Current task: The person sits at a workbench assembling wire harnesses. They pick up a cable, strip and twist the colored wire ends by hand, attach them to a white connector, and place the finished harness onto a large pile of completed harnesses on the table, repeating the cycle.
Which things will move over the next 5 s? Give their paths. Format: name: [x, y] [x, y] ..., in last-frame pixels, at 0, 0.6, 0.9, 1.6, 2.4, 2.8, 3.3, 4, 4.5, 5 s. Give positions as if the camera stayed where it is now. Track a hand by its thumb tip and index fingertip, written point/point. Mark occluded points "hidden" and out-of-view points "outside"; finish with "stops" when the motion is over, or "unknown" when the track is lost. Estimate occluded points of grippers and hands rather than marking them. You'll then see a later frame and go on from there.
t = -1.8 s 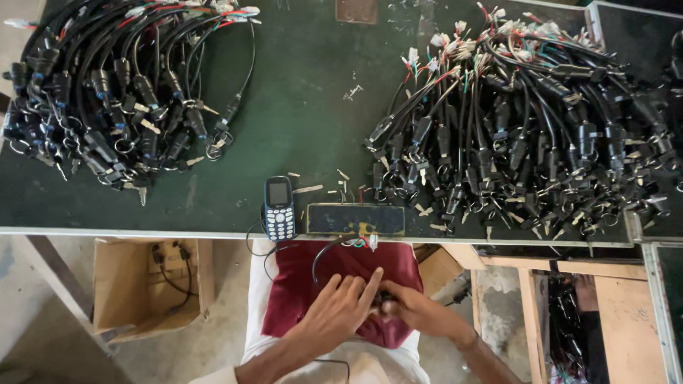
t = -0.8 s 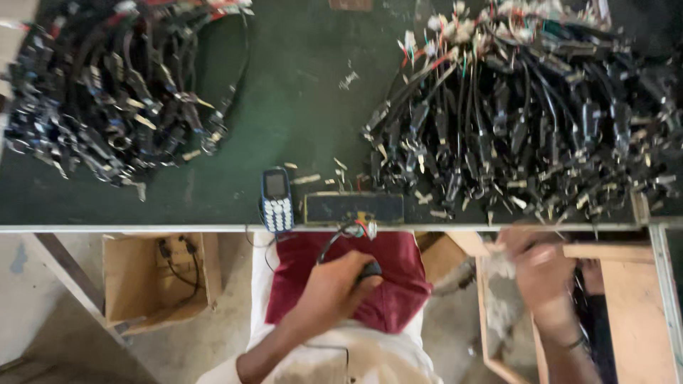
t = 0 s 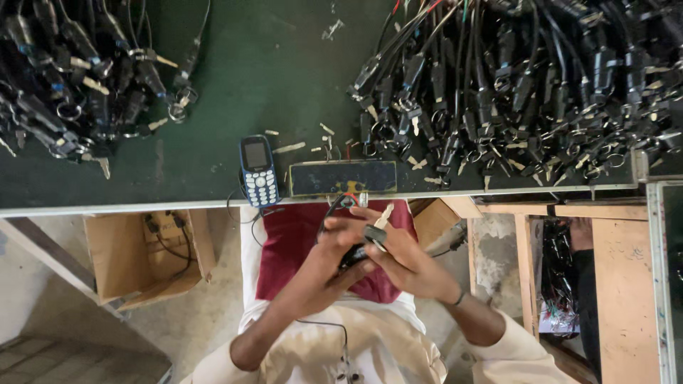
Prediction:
black ignition switch harness with keys: [350, 254] [158, 209] [123, 93] stops
black ignition switch harness with keys: hidden hidden hidden [573, 72] [346, 247] [360, 245] [359, 252] [355, 259] [354, 259] [357, 264]
left hand: [369, 266]/[371, 237] [207, 212]/[191, 185] [147, 114]/[103, 41] [339, 235]/[342, 200] [344, 225]/[367, 222] [366, 226]/[375, 242] [364, 232]/[366, 235] [365, 232]/[368, 229] [358, 224]/[351, 224] [361, 232]/[358, 233]
right hand: [366, 242]/[345, 239] [504, 145]/[485, 131] [449, 41]/[458, 39] [506, 106]/[522, 79] [367, 244]/[372, 235] [375, 221]/[363, 206] [370, 217]/[362, 219] [376, 224]/[366, 214] [381, 208]/[373, 209] [371, 217]/[373, 219]

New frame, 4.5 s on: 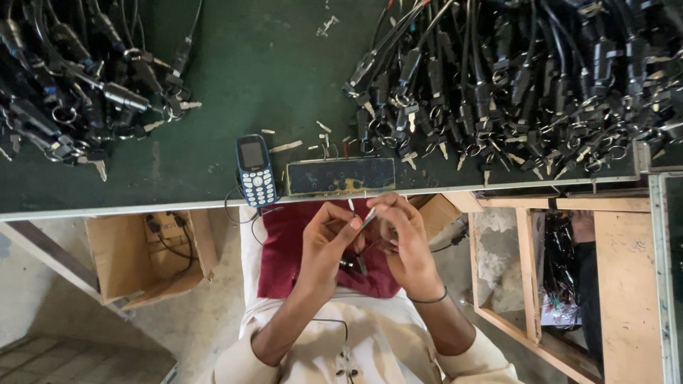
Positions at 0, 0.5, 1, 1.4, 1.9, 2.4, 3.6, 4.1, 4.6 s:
left hand: [357, 221]/[351, 221] [361, 229]/[358, 230] [348, 209]/[345, 218] [350, 207]/[347, 216] [353, 208]/[348, 218] [351, 202]/[349, 205] [345, 204]/[345, 205] stops
right hand: [380, 205]/[373, 206] [370, 214]/[373, 216] [386, 206]/[377, 210] [386, 210]/[379, 218] [383, 210]/[378, 221] [365, 205]/[359, 216] [356, 197]/[351, 199] stops

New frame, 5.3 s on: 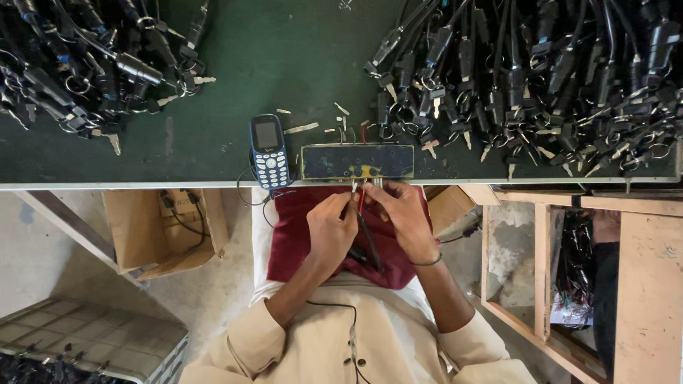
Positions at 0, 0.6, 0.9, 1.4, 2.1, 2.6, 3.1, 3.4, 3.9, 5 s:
black ignition switch harness with keys: [368, 243] [365, 242] [366, 242] [367, 242] [365, 244] [365, 245] [352, 246] [348, 248] [337, 264] [321, 224]
left hand: [353, 199]/[352, 196] [350, 190]/[348, 190] [343, 196]/[341, 204] [344, 195]/[343, 198] [343, 186]/[344, 194] [348, 181]/[348, 190] [345, 175]/[353, 176] [345, 174]/[353, 178] [335, 225]/[340, 215] [356, 246]/[370, 219]
right hand: [369, 185]/[364, 194] [368, 185]/[362, 190] [368, 184]/[363, 190] [368, 183]/[365, 192] [387, 190]/[372, 192] [345, 249]/[319, 242] [364, 271]/[335, 266] [372, 281]/[342, 273] [361, 278]/[352, 266] [381, 251]/[377, 233]

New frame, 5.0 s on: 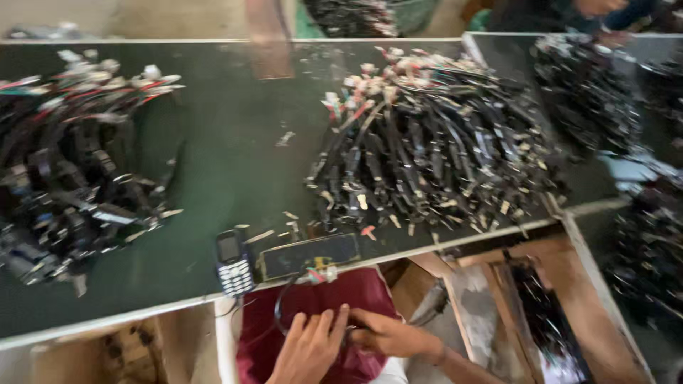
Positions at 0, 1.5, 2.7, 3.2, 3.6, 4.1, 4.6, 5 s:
black ignition switch harness with keys: [293, 325] [320, 319] [273, 325] [151, 178] stops
black ignition switch harness with keys: hidden hidden hidden hidden [378, 169] [315, 291] [311, 297] [313, 305]
left hand: [330, 338]/[338, 307] [345, 328]/[339, 304] [277, 330]/[294, 311] [108, 231]/[116, 197] [292, 281]/[288, 246] [323, 289]/[334, 279] [319, 290]/[326, 291] [319, 297]/[323, 297]
right hand: [355, 337]/[348, 320] [354, 272]/[348, 271] [443, 197]/[433, 182] [362, 137]/[372, 142] [368, 182]/[357, 185] [346, 267]/[339, 249] [344, 274]/[336, 276] [329, 278]/[318, 280]

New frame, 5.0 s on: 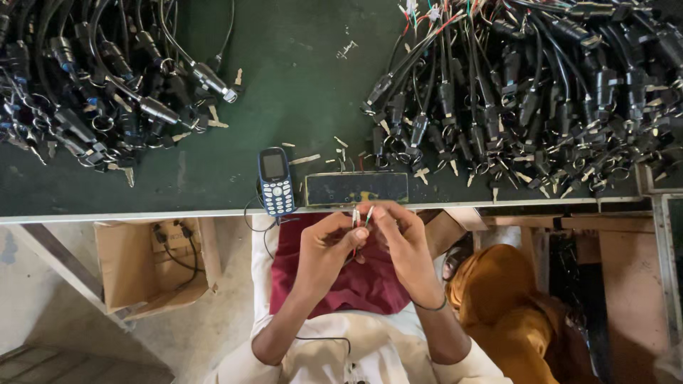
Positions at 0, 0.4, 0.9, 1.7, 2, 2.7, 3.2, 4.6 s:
black ignition switch harness with keys: [355, 237] [360, 240] [360, 242] [355, 241] [344, 247] [325, 240] [323, 242] [354, 261]
left hand: [363, 230]/[366, 231] [360, 230]/[367, 227] [360, 231]/[364, 226] [367, 235]/[368, 235] [351, 243]/[354, 243] [338, 234]/[338, 230] [335, 239]/[333, 235] [364, 217]/[362, 223]
right hand: [377, 214]/[364, 214] [380, 219]/[377, 214] [382, 222]/[379, 217] [376, 218]/[369, 216] [362, 230]/[360, 228] [345, 230]/[336, 231] [348, 232]/[347, 241] [376, 222]/[373, 232]

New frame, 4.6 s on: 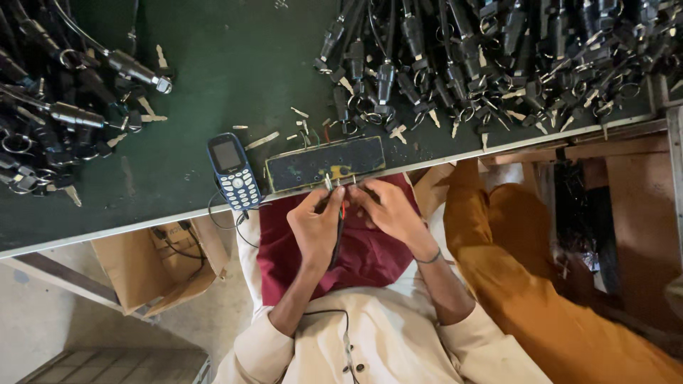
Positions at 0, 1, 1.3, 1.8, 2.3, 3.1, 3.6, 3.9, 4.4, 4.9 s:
black ignition switch harness with keys: [337, 237] [346, 236] [347, 236] [342, 235] [337, 237] [314, 244] [325, 235] [331, 235] [326, 227] [329, 225]
left hand: [339, 190]/[340, 196] [328, 202]/[329, 209] [330, 200]/[330, 207] [320, 196]/[318, 206] [316, 190]/[321, 200] [279, 216]/[277, 201] [356, 258]/[364, 227] [375, 254]/[367, 232] [360, 245]/[358, 222] [357, 240]/[351, 215]
right hand: [356, 192]/[355, 202] [345, 188]/[340, 193] [344, 188]/[340, 192] [345, 186]/[341, 194] [363, 218]/[346, 215] [348, 243]/[344, 244] [385, 251]/[379, 242] [399, 252]/[396, 243] [383, 244]/[387, 239] [555, 171]/[540, 153]

